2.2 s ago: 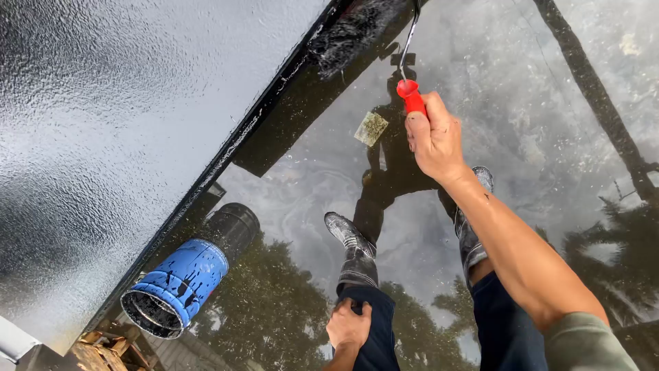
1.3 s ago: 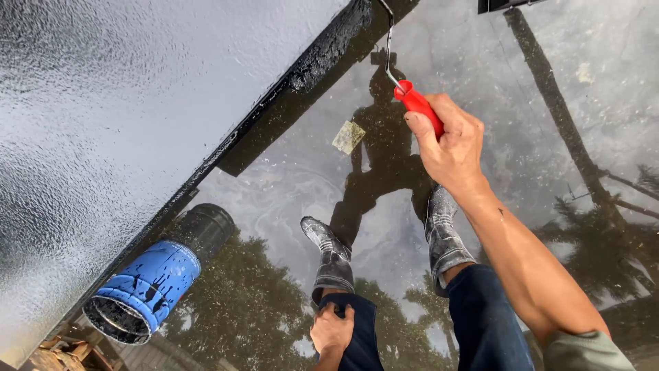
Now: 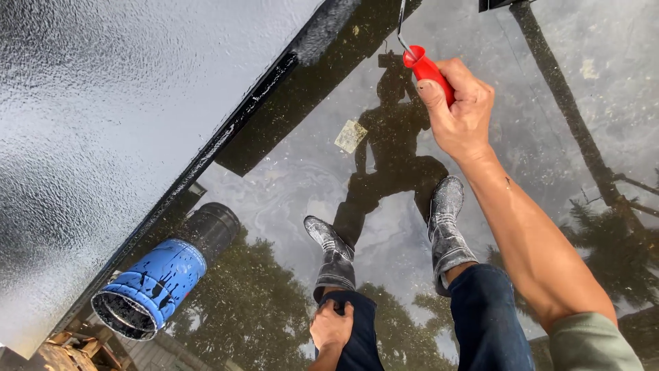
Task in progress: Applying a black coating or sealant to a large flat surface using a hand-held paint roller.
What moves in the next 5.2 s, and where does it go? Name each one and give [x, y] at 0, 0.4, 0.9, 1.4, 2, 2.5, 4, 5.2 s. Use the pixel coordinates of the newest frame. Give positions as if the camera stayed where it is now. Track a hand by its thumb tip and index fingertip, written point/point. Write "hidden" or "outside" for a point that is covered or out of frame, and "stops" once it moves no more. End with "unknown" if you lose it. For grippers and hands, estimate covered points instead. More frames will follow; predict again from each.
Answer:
small paint roller with red handle: [402, 41] [391, 35] [385, 24] [391, 7] outside outside outside outside
left hand: [348, 303]/[335, 305] [355, 306]/[340, 307] [348, 307]/[332, 308] [346, 297]/[336, 296] [402, 305]/[389, 289] [409, 291]/[394, 282] [417, 271]/[400, 263] [423, 267]/[407, 259]
right hand: [418, 73]/[426, 69] [409, 74]/[417, 72] [406, 64]/[416, 64] [407, 56]/[416, 55] [411, 27]/[420, 31] [428, 30]/[441, 33] outside outside

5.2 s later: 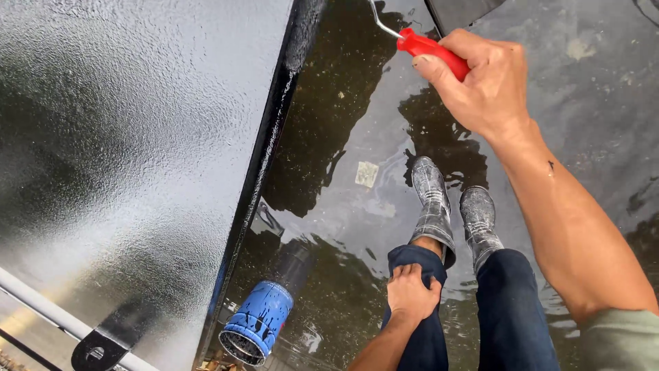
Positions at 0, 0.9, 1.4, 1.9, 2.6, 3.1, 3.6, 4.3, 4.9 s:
small paint roller with red handle: [382, 27] [522, 51] [502, 110] [369, 293] [336, 363] outside [315, 370] outside [284, 353]
left hand: [432, 279]/[418, 271] [421, 288]/[410, 283] [398, 334]/[398, 328] [516, 364]/[521, 356] outside outside outside outside/[408, 367] [389, 349]/[372, 333]
right hand: [423, 63]/[438, 65] [518, 61]/[534, 63] [552, 162]/[562, 151] [421, 323]/[426, 313] outside outside outside outside outside

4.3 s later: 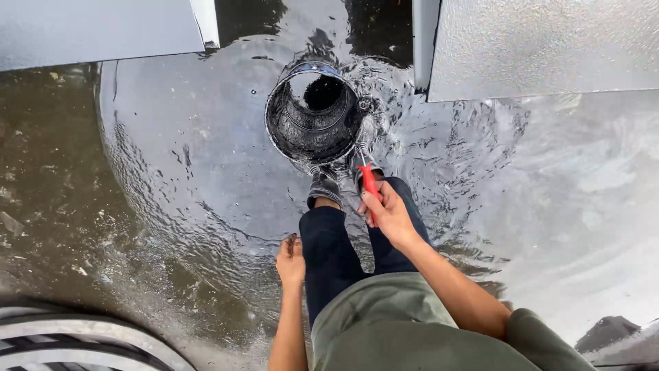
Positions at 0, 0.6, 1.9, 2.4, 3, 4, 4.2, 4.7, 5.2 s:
small paint roller with red handle: [362, 157] [438, 58] outside outside [342, 76] [332, 127] [333, 134] [319, 115] [331, 119]
left hand: [297, 238]/[294, 234] [314, 200]/[296, 184] [287, 176]/[274, 173] [282, 173]/[270, 169] [279, 171]/[271, 165] [305, 153]/[306, 155] [329, 155]/[332, 161] [326, 136]/[326, 145] [335, 136]/[327, 144]
right hand: [366, 192]/[366, 193] [413, 101]/[416, 106] outside outside [340, 88]/[347, 86] [331, 146]/[326, 154] [341, 148]/[334, 154] [385, 190]/[383, 190] [383, 189]/[379, 190]

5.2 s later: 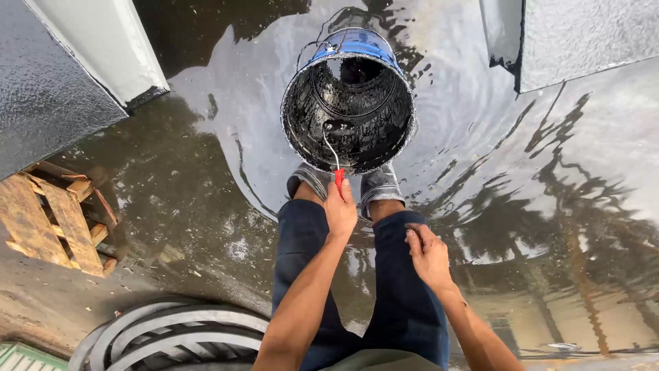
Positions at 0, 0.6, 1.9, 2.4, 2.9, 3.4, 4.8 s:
small paint roller with red handle: [337, 161] [338, 142] hidden outside outside [467, 54] [397, 100]
left hand: [343, 182]/[340, 187] [343, 166]/[337, 169] outside outside outside [449, 103]/[441, 58] [320, 116]/[317, 105]
right hand: [409, 233]/[408, 228] [418, 229]/[423, 225] unknown

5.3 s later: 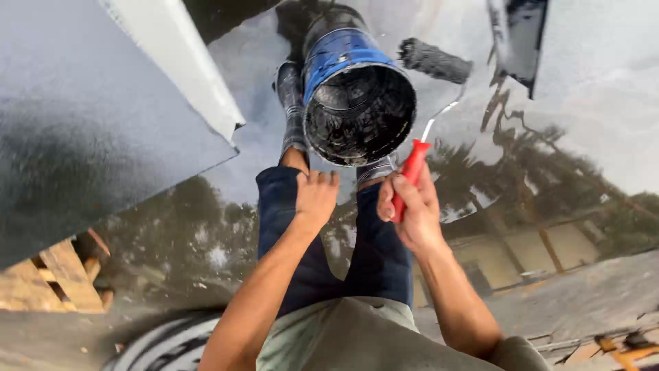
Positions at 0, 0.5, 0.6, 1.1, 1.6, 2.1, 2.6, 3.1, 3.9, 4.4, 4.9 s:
small paint roller with red handle: [429, 126] [519, 92] [537, 113] [511, 107] [439, 111] [471, 51] [503, 61] [491, 17] [563, 85] [572, 110] [505, 84]
left hand: [328, 189]/[330, 172] [235, 252]/[235, 246] [221, 263]/[224, 259] [244, 253]/[244, 248] [313, 226]/[302, 210] [318, 223]/[305, 199] [306, 217]/[290, 205] [306, 216]/[289, 205] [303, 210]/[285, 200] stops
right hand: [400, 173]/[403, 165] [492, 122]/[480, 113] [506, 138]/[492, 126] [480, 137]/[464, 127] [422, 147]/[409, 141] [455, 99]/[451, 97] [496, 104]/[485, 100] [482, 54]/[498, 37] [545, 132]/[572, 111] [556, 143]/[580, 124] [499, 127]/[486, 122]

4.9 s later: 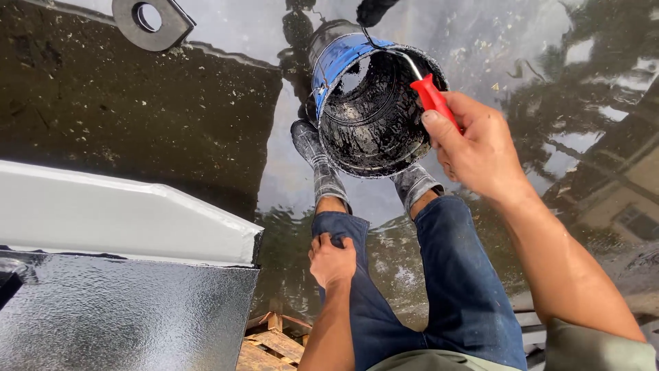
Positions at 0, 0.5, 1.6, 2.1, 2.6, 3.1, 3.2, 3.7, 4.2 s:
small paint roller with red handle: [413, 67] [432, 76] [466, 94] [458, 89] [420, 98] [495, 88] [488, 83] [481, 66] [429, 85]
right hand: [430, 116]/[423, 108] [466, 138]/[446, 111] [487, 164]/[493, 127] [476, 164]/[485, 132] [436, 170]/[444, 127] [505, 185]/[517, 143] [505, 183]/[514, 142] [510, 163]/[514, 125] [456, 150]/[443, 109]

